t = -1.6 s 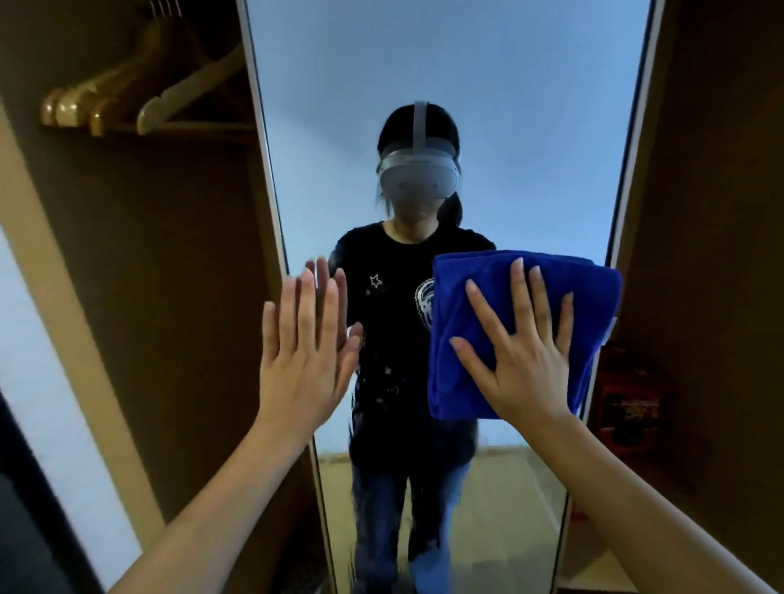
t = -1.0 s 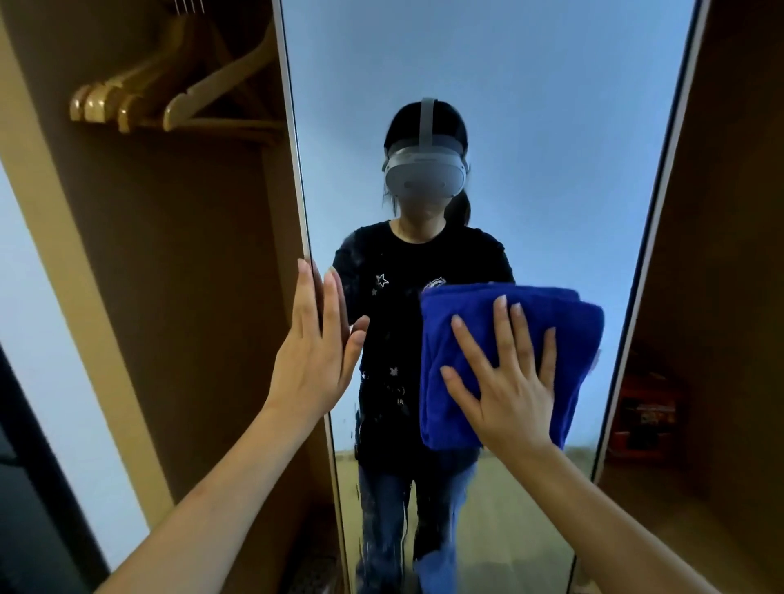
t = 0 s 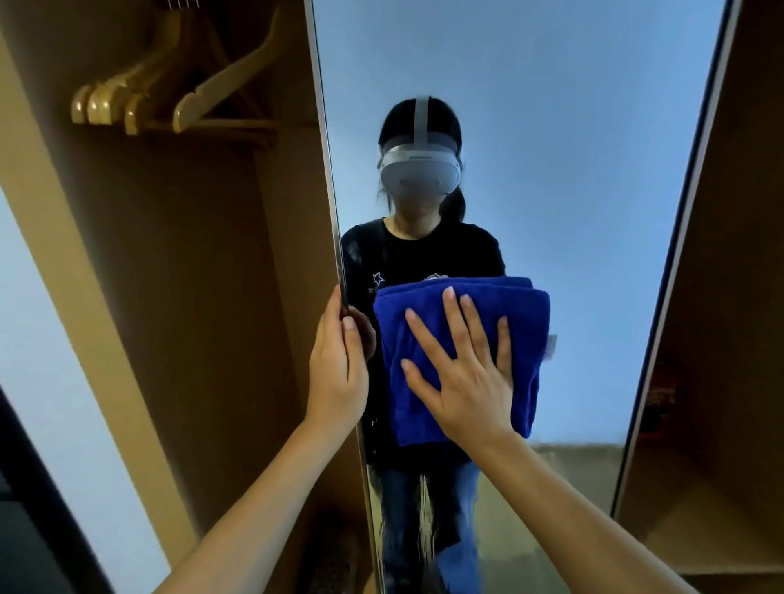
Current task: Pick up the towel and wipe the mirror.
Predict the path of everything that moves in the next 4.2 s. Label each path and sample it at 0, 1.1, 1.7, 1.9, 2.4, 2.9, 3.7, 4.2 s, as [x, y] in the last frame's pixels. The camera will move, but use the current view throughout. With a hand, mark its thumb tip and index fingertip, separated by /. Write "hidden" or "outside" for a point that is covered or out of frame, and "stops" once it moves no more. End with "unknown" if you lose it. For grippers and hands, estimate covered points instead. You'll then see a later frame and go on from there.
blue folded towel: [462, 359] [425, 389] [423, 417] [425, 427] [424, 384] [418, 399] [416, 388] [418, 421]
left hand: [349, 320]/[337, 288] [364, 340]/[342, 291] [358, 376]/[359, 348] [358, 379]/[362, 346] [349, 362]/[367, 349] [351, 358]/[364, 343] [353, 383]/[370, 399] [353, 432]/[376, 443]
right hand: [410, 357]/[417, 304] [378, 381]/[386, 331] [379, 409]/[388, 364] [383, 417]/[390, 373] [378, 376]/[387, 328] [375, 391]/[379, 344] [370, 380]/[379, 333] [374, 414]/[381, 371]

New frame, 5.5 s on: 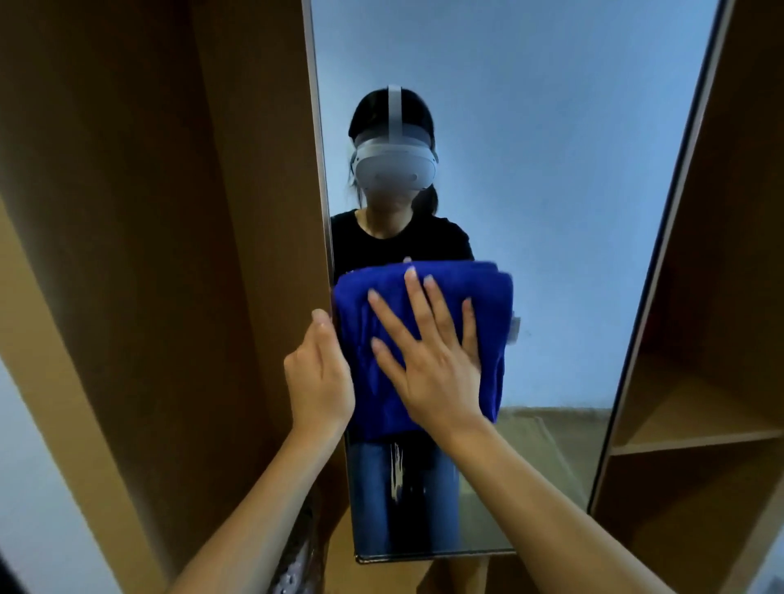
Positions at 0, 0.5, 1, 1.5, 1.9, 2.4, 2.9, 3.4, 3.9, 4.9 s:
blue folded towel: [423, 348] [434, 383] [496, 296] [487, 370] [462, 412] [500, 377] [554, 348] [567, 405] [594, 319] [568, 457]
left hand: [320, 316]/[350, 341] [328, 325]/[357, 346] [341, 332]/[354, 331] [393, 349]/[348, 330] [392, 365]/[338, 328] [408, 367]/[327, 330] [417, 365]/[330, 331] [414, 361]/[329, 336] [418, 364]/[332, 334] [401, 467]/[341, 430]
right hand: [378, 336]/[381, 284] [391, 372]/[394, 323] [449, 274]/[466, 216] [442, 346]/[456, 296] [416, 393]/[423, 348] [456, 356]/[468, 305] [522, 321]/[536, 267] [537, 378]/[548, 330] [565, 293]/[581, 236] [535, 431]/[549, 390]

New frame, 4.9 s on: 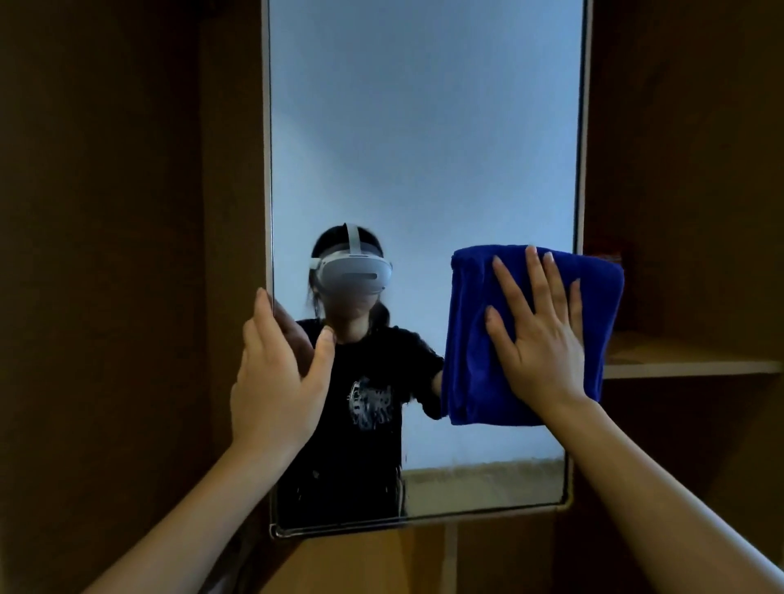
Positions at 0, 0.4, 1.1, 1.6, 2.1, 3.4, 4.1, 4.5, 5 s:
blue folded towel: [532, 336] [522, 445] [488, 375] [448, 394] [382, 431] [344, 477] [435, 490] [432, 496] [361, 504]
left hand: [332, 328]/[264, 281] [330, 329]/[264, 283] [319, 323]/[268, 284] [295, 318]/[267, 284] [292, 315]/[267, 285] [268, 294]/[289, 306] [269, 383]/[300, 413] [258, 409]/[302, 427] [259, 409]/[302, 447]
right hand: [492, 308]/[502, 257] [480, 426]/[486, 373] [446, 351]/[460, 298] [402, 371]/[410, 317] [327, 419]/[330, 363] [294, 471]/[295, 411] [394, 477]/[395, 422] [388, 471]/[400, 417] [310, 499]/[315, 436]

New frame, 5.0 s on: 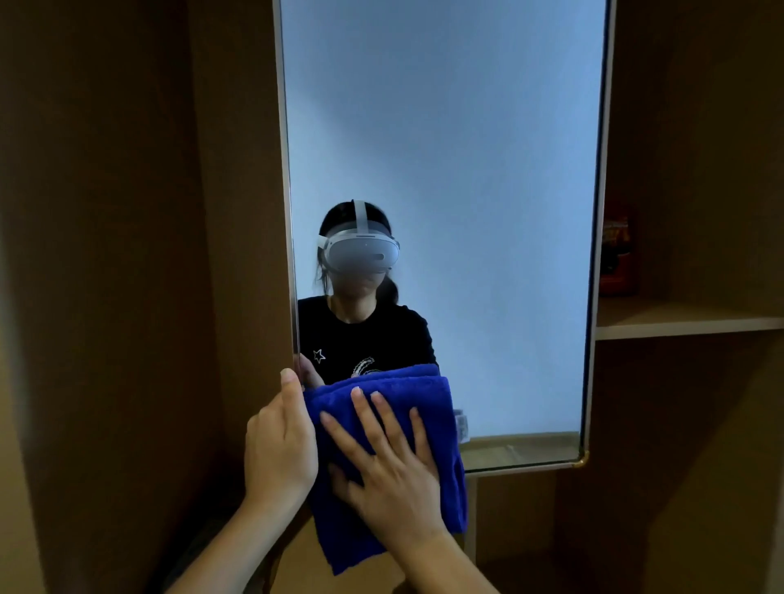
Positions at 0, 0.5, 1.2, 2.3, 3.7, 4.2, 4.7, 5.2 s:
blue folded towel: [386, 463] [532, 449] [548, 302] [493, 252] [422, 314] [424, 303] outside outside
left hand: [285, 374]/[326, 411] [304, 380]/[328, 387] [306, 378]/[329, 392] [320, 309]/[314, 321] [376, 257]/[345, 225] [386, 232]/[374, 207] outside outside
right hand: [336, 460]/[338, 401] [490, 436]/[494, 382] [508, 279]/[524, 229] [454, 220]/[476, 169] [416, 276]/[403, 229] [460, 253]/[497, 244] outside outside

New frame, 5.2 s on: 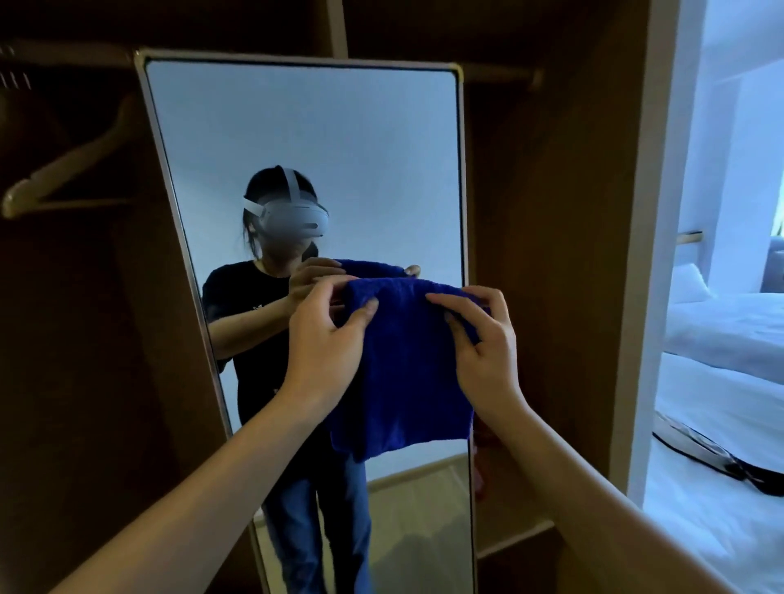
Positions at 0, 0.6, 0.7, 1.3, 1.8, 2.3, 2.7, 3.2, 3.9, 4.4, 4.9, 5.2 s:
blue folded towel: [404, 365] [501, 319] [511, 306] [476, 232] [459, 155] [461, 168] [453, 185] [455, 183] [480, 217] [472, 233] [469, 273] [473, 270]
left hand: [372, 296]/[366, 277] [490, 252]/[475, 242] [505, 237]/[490, 229] [487, 161]/[482, 150] [486, 67]/[485, 57] [476, 87]/[476, 56] [472, 96]/[448, 53] [471, 91]/[438, 55] [478, 83]/[448, 68] [469, 137]/[470, 71] [477, 233]/[471, 206] [476, 298]/[473, 255]
right hand: [451, 315]/[432, 294] [521, 283]/[509, 259] [525, 270]/[514, 249] [480, 194]/[486, 176] [453, 128]/[469, 96] [472, 107]/[464, 103] [470, 124]/[449, 120] [485, 127]/[468, 104] [478, 184]/[476, 152] [467, 197]/[469, 165] [454, 250]/[463, 213] [470, 248]/[459, 216]

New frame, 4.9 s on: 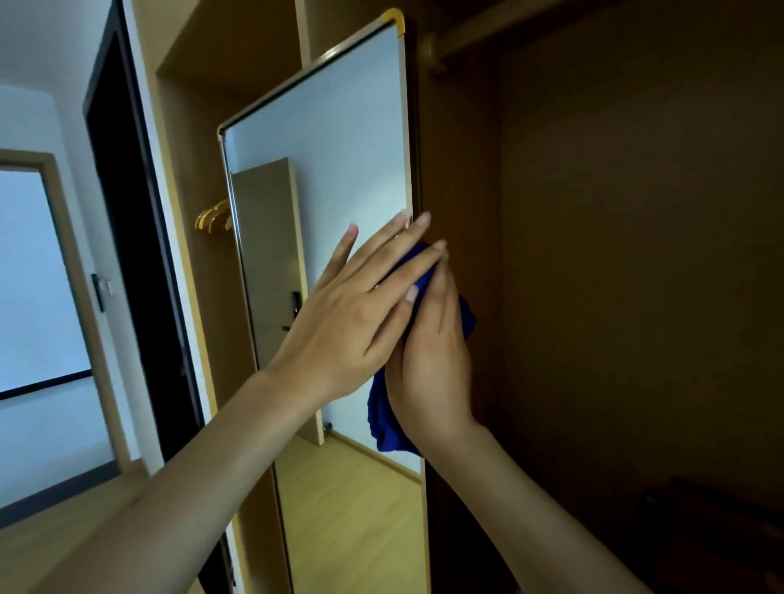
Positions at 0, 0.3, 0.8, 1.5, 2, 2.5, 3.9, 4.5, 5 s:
blue folded towel: [414, 343] [418, 341] [417, 388] [419, 457] [424, 514] [440, 557] [430, 578] outside outside
left hand: [411, 284]/[434, 236] [388, 384]/[385, 317] [408, 304]/[423, 249] [431, 359]/[432, 305] [430, 454]/[440, 399] [424, 497]/[438, 440] [432, 516]/[448, 462] [431, 593]/[449, 545] outside/[457, 575]
right hand: [388, 302]/[437, 245] [390, 305]/[442, 249] [394, 353]/[441, 299] [394, 418]/[434, 368] [404, 474]/[441, 424] [407, 539]/[440, 493] [409, 564]/[442, 524] outside outside

